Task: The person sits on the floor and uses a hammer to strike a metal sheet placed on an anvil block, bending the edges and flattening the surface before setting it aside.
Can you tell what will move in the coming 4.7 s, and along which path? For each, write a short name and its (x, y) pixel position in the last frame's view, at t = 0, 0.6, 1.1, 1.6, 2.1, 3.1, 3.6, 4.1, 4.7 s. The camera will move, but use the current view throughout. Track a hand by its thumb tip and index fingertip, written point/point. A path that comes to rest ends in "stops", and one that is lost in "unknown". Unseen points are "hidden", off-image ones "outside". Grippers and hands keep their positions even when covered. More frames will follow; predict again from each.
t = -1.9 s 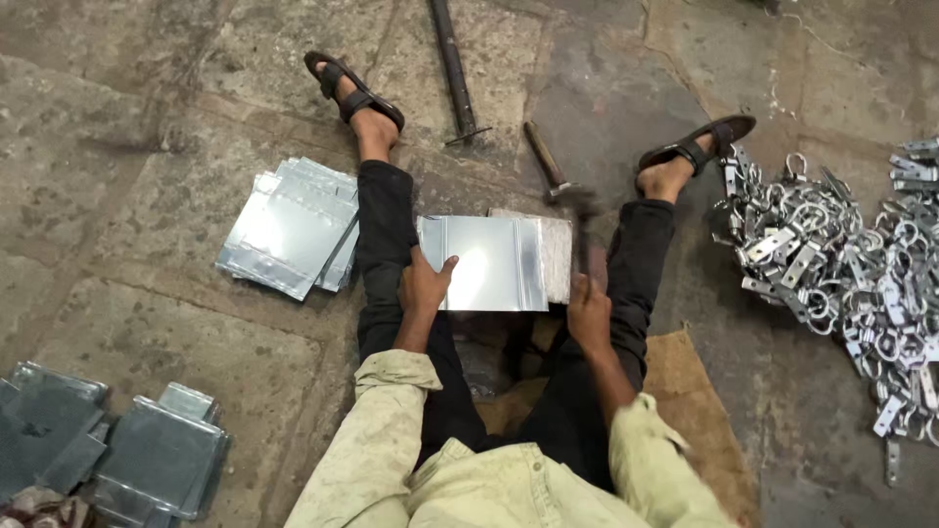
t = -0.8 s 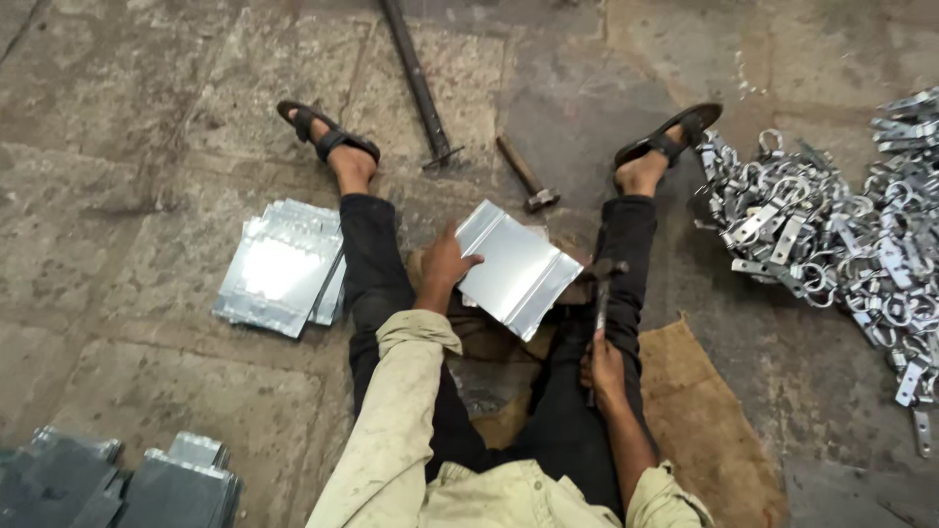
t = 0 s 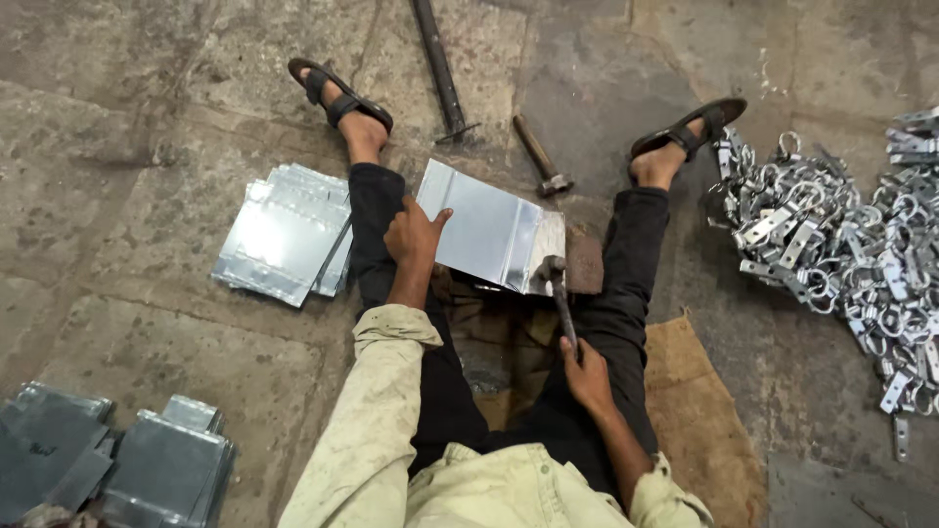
creased metal sheet: (478, 227) (470, 227) (468, 237) (464, 242) (461, 246) (463, 256) stops
dark-handled hammer: (563, 311) (678, 332) (858, 348) (720, 228) (582, 274) (818, 303) (705, 189) (598, 221) (639, 213)
left hand: (451, 213)/(409, 208) (444, 216)/(405, 212) (437, 225)/(401, 223) (431, 232)/(401, 237) (429, 238)/(395, 240) (428, 247)/(395, 252) (428, 249)/(395, 257) (433, 259)/(383, 239) (451, 270)/(398, 233)
right hand: (565, 338)/(569, 349) (618, 324)/(612, 316) (750, 339)/(711, 322) (671, 298)/(657, 308) (594, 305)/(587, 331) (708, 270)/(661, 276) (675, 271)/(645, 285) (604, 272)/(591, 297) (623, 268)/(604, 283)

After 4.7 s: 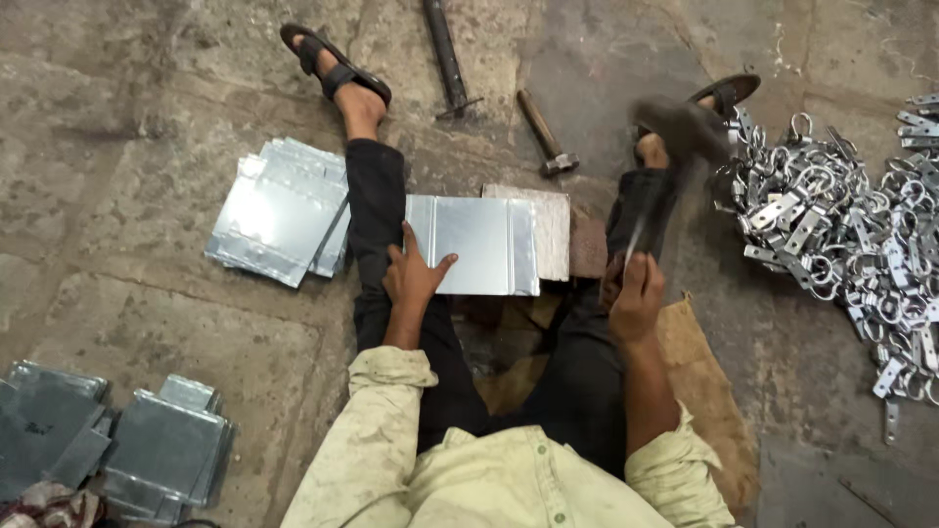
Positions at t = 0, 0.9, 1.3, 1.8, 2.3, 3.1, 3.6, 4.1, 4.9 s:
dark-handled hammer: (650, 202) (562, 235) (567, 253) (605, 242) (554, 264) (621, 221) (578, 258) (565, 274) (685, 279)
left hand: (456, 259)/(402, 222) (453, 258)/(397, 223) (455, 258)/(399, 226) (452, 257)/(397, 225) (448, 253)/(392, 224) (446, 253)/(382, 232) (446, 250)/(391, 233) stops
right hand: (632, 259)/(612, 274) (578, 275)/(576, 292) (574, 294)/(571, 297) (590, 283)/(584, 297) (566, 301)/(564, 302) (623, 296)/(619, 309) (589, 304)/(583, 317) (579, 319)/(577, 331) (651, 332)/(631, 343)

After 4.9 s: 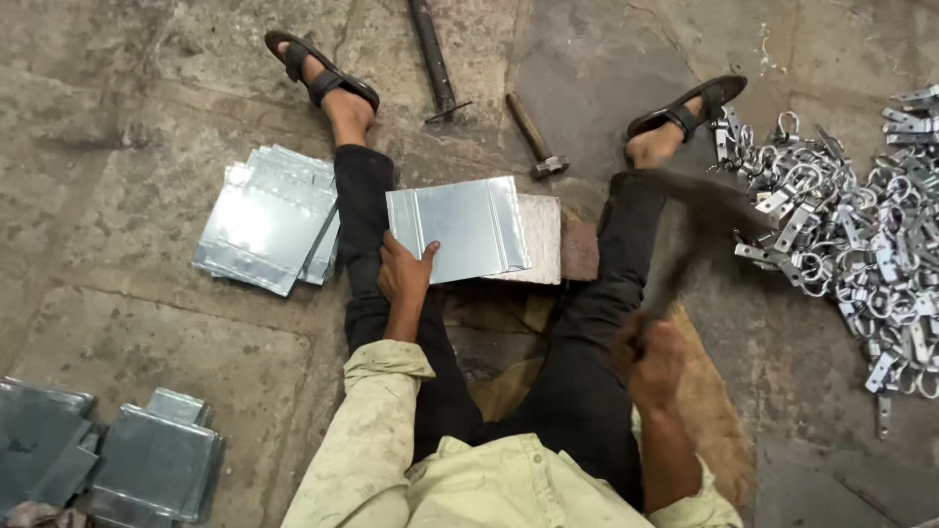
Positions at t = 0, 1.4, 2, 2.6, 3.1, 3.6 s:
creased metal sheet: (458, 230) (460, 225) (471, 248) (530, 223) (510, 234) (475, 226)
dark-handled hammer: (678, 267) (565, 281) (567, 259) (583, 266) (601, 272) (623, 254)
left hand: (437, 246)/(384, 232) (440, 242)/(388, 228) (439, 254)/(397, 251) (452, 262)/(457, 251) (463, 255)/(440, 245) (441, 245)/(406, 229)
right hand: (645, 321)/(626, 332) (583, 323)/(582, 333) (570, 293)/(565, 313) (601, 293)/(571, 313) (609, 294)/(581, 310) (610, 290)/(604, 290)

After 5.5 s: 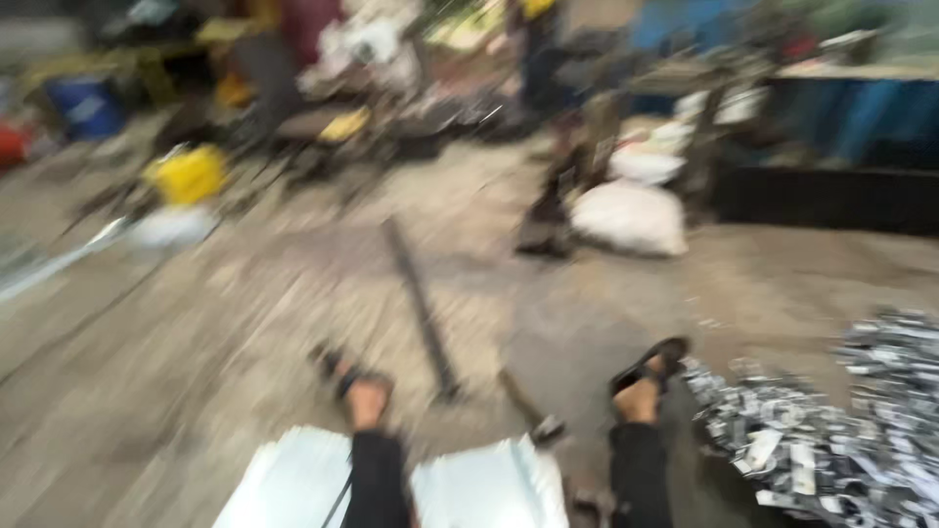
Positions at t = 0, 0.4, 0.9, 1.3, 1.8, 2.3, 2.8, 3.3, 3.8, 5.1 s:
creased metal sheet: (477, 488) (485, 518) (481, 506) (488, 506) (481, 515) (481, 521) (480, 518) (474, 516) stops
dark-handled hammer: hidden outside outside outside outside outside (570, 479) (569, 487) (573, 483) (591, 511)
left hand: (477, 469)/(446, 454) outside/(421, 521) (454, 525)/(416, 509) outside/(416, 507) outside/(414, 495) (448, 527)/(414, 505) outside/(407, 503) (440, 525)/(404, 500) (443, 525)/(406, 499) (441, 514)/(410, 496)

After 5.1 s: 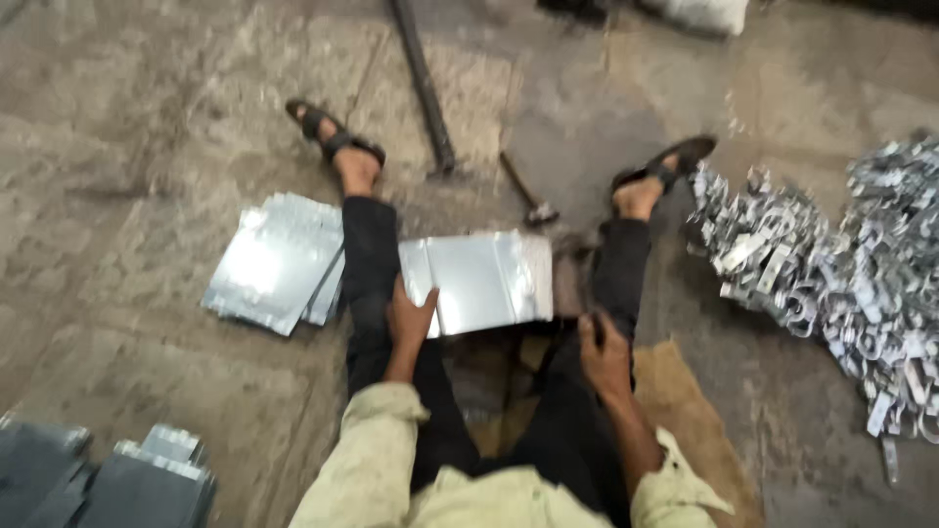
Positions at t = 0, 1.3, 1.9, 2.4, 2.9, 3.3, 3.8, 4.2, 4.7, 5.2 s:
creased metal sheet: (467, 283) (466, 260) (465, 263) (463, 264) (467, 265) (471, 269) (470, 271) (470, 272) (472, 276) (472, 282)
dark-handled hammer: (582, 290) (797, 413) (620, 298) (551, 332) (706, 383) (750, 280) (585, 291) (685, 355) (780, 334) (643, 250)
right hand: (581, 321)/(592, 309) (671, 380)/(650, 377) (616, 351)/(607, 367) (564, 374)/(559, 384) (723, 378)/(673, 356) (692, 362)/(660, 354) (596, 345)/(586, 355) (643, 361)/(619, 339) (725, 358)/(680, 325) (647, 337)/(636, 351)

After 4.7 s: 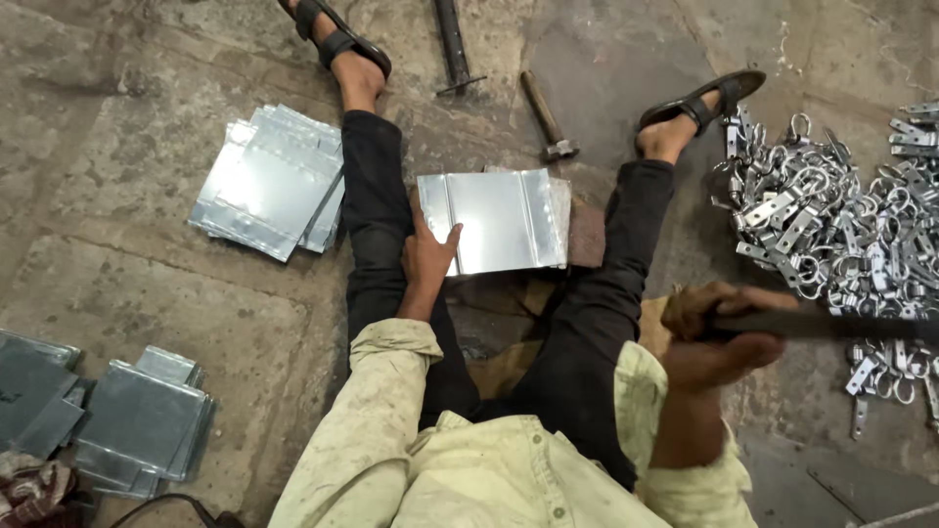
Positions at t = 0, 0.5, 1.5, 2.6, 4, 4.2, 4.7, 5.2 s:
creased metal sheet: (490, 221) (489, 228) (490, 228) (491, 242) stops
dark-handled hammer: (829, 324) (680, 213) (586, 256) (826, 281) (813, 287) (549, 236) (721, 244) (829, 219)
left hand: (460, 227)/(414, 196) (461, 235)/(419, 217) (460, 235)/(416, 217) (462, 246)/(418, 226) stops
right hand: (764, 341)/(719, 302) (670, 304)/(654, 316) (574, 310)/(581, 289) (752, 310)/(713, 280) (714, 291)/(693, 258) (563, 277)/(561, 284) (662, 281)/(638, 267) (757, 254)/(716, 237)

